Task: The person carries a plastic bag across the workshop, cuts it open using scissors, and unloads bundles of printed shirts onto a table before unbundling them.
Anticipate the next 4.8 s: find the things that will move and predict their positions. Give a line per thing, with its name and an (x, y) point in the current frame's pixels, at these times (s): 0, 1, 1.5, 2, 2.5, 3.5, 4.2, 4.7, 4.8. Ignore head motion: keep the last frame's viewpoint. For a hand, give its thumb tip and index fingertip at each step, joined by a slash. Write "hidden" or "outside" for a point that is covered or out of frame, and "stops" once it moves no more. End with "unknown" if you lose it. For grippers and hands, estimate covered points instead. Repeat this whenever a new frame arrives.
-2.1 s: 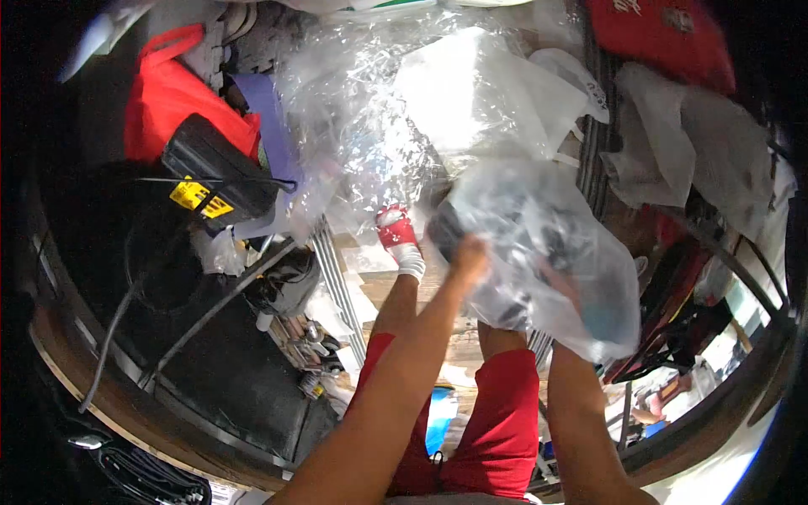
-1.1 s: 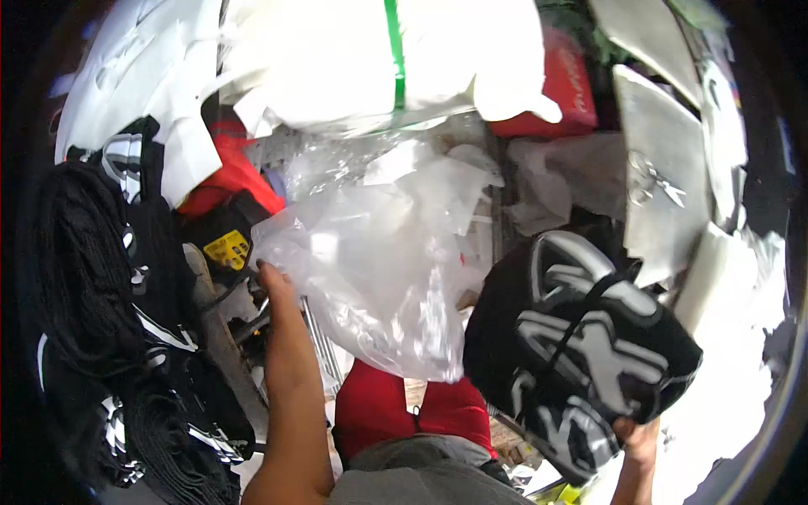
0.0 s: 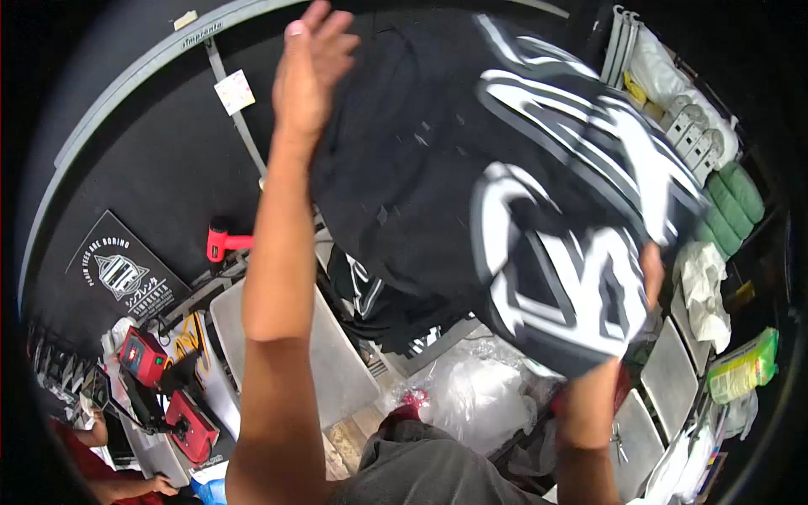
bundle of black printed shirts: (505, 189) (406, 229) (426, 271) (426, 271) (426, 271) hidden hidden hidden hidden
blue plastic bag of white shirts: hidden hidden (232, 493) (232, 493) (232, 493) (232, 493) outside outside outside
left hand: (290, 24)/(328, 7) (356, 208)/(348, 191) (331, 440)/(326, 434) outside outside outside outside stops
right hand: (647, 259)/(620, 239) (429, 187)/(415, 165) (398, 177)/(387, 159) (252, 385)/(256, 376) outside/(124, 492) outside/(235, 503) (200, 495)/(202, 496) outside outside

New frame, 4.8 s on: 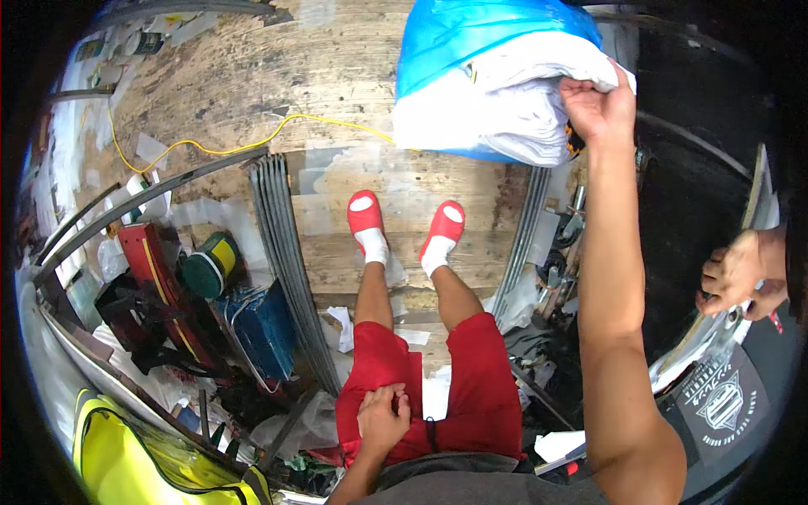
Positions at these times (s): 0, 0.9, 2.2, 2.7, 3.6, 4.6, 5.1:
blue plastic bag of white shirts: (505, 78) (519, 71) (453, 80) (471, 77) (485, 83) stops
right hand: (607, 58)/(598, 54) (542, 74)/(540, 80) (394, 182)/(398, 177) (481, 157)/(481, 156) (542, 130)/(537, 134) (542, 300)/(533, 282) (580, 298)/(572, 300)

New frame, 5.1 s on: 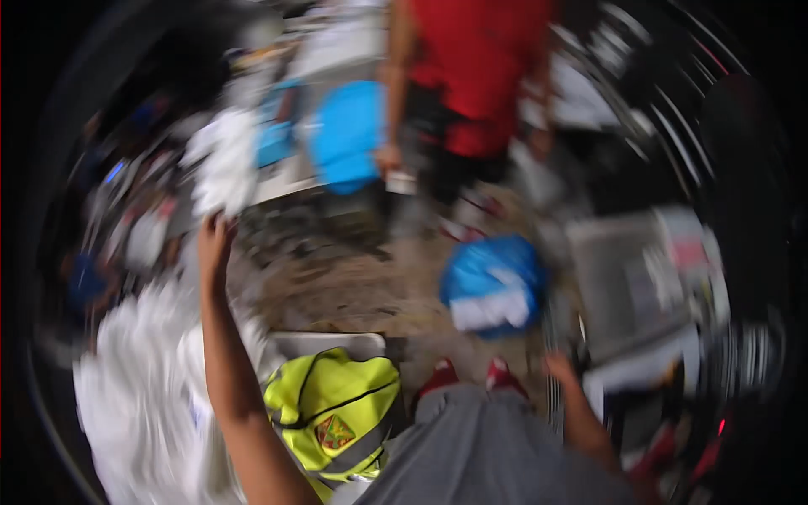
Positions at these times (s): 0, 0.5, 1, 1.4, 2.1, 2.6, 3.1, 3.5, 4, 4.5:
left hand: (223, 212)/(225, 204) (413, 339)/(411, 332) (459, 356)/(454, 346) (459, 357)/(451, 355) (441, 386)/(431, 382) (430, 410)/(423, 412) (425, 416)/(420, 416) (433, 413)/(425, 413) (431, 405)/(424, 403) (433, 405)/(424, 401)
right hand: (545, 352)/(543, 356) (591, 337)/(594, 331) (579, 335)/(588, 323) (580, 335)/(590, 322) (593, 319)/(594, 311) (568, 278)/(571, 266) (567, 286)/(570, 275) (566, 287)/(569, 276) stops

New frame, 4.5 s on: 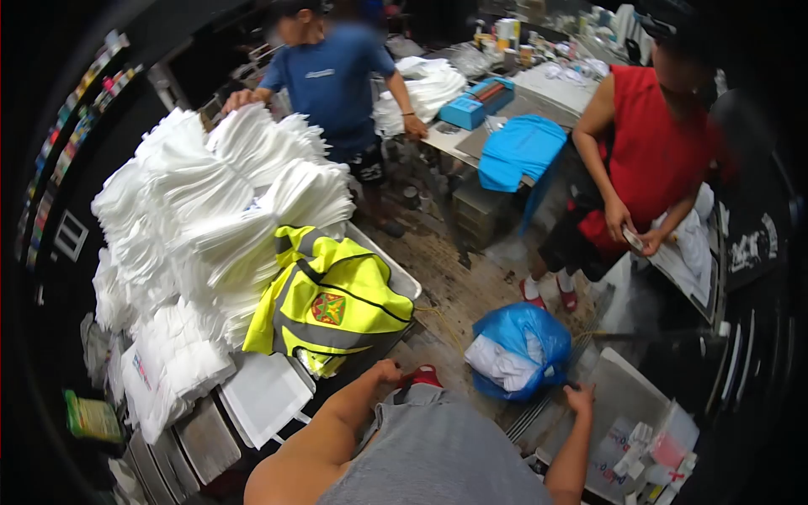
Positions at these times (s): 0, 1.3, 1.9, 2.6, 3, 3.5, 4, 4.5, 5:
left hand: (403, 371)/(399, 365) (385, 229)/(385, 226) (379, 241)/(378, 237) unknown
right hand: (565, 386)/(577, 381) (568, 403)/(578, 396) (570, 386)/(568, 389) unknown

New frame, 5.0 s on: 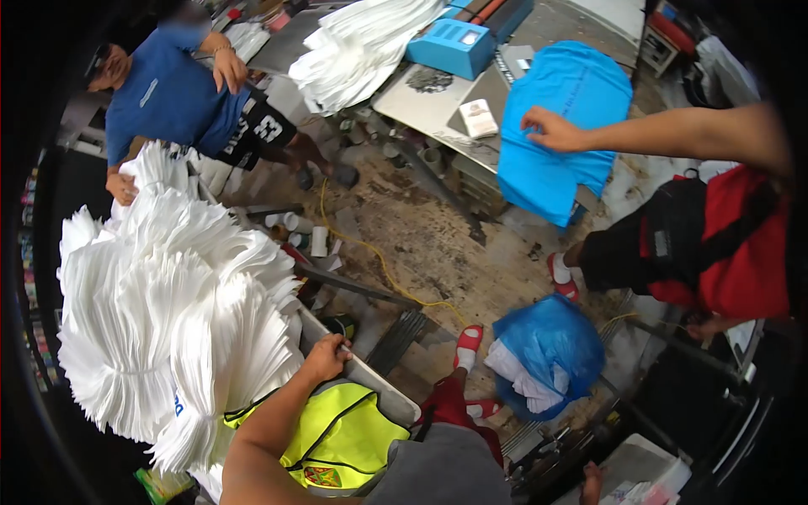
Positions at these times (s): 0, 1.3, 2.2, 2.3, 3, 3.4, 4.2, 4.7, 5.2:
left hand: (350, 353)/(346, 342) (479, 468)/(488, 461) (491, 454)/(489, 450) (497, 462)/(497, 456) (511, 461)/(509, 453) outside/(561, 504) outside stops
right hand: (586, 466)/(588, 462) outside unknown

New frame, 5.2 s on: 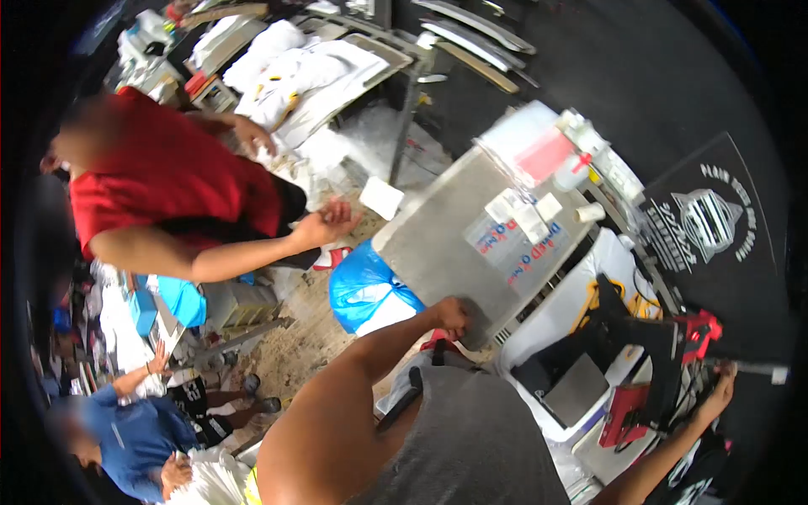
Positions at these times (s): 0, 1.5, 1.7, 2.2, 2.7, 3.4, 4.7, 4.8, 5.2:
bundle of black printed shirts: (692, 480) (692, 480) (692, 480) (692, 480) (692, 480) (692, 480) (620, 424) (602, 412) (603, 419)
left hand: (467, 320)/(464, 325) (475, 320)/(470, 325) (476, 320)/(471, 326) (475, 325)/(470, 328) (471, 329)/(466, 328) (479, 427)/(476, 421) (645, 424)/(637, 420) (585, 411)/(587, 403) (607, 422)/(599, 416)
right hand: (727, 367)/(721, 361) (728, 366)/(718, 369) (728, 367)/(718, 368) (724, 374)/(720, 370) (722, 423)/(727, 417) outside outside outside (648, 476)/(652, 473)

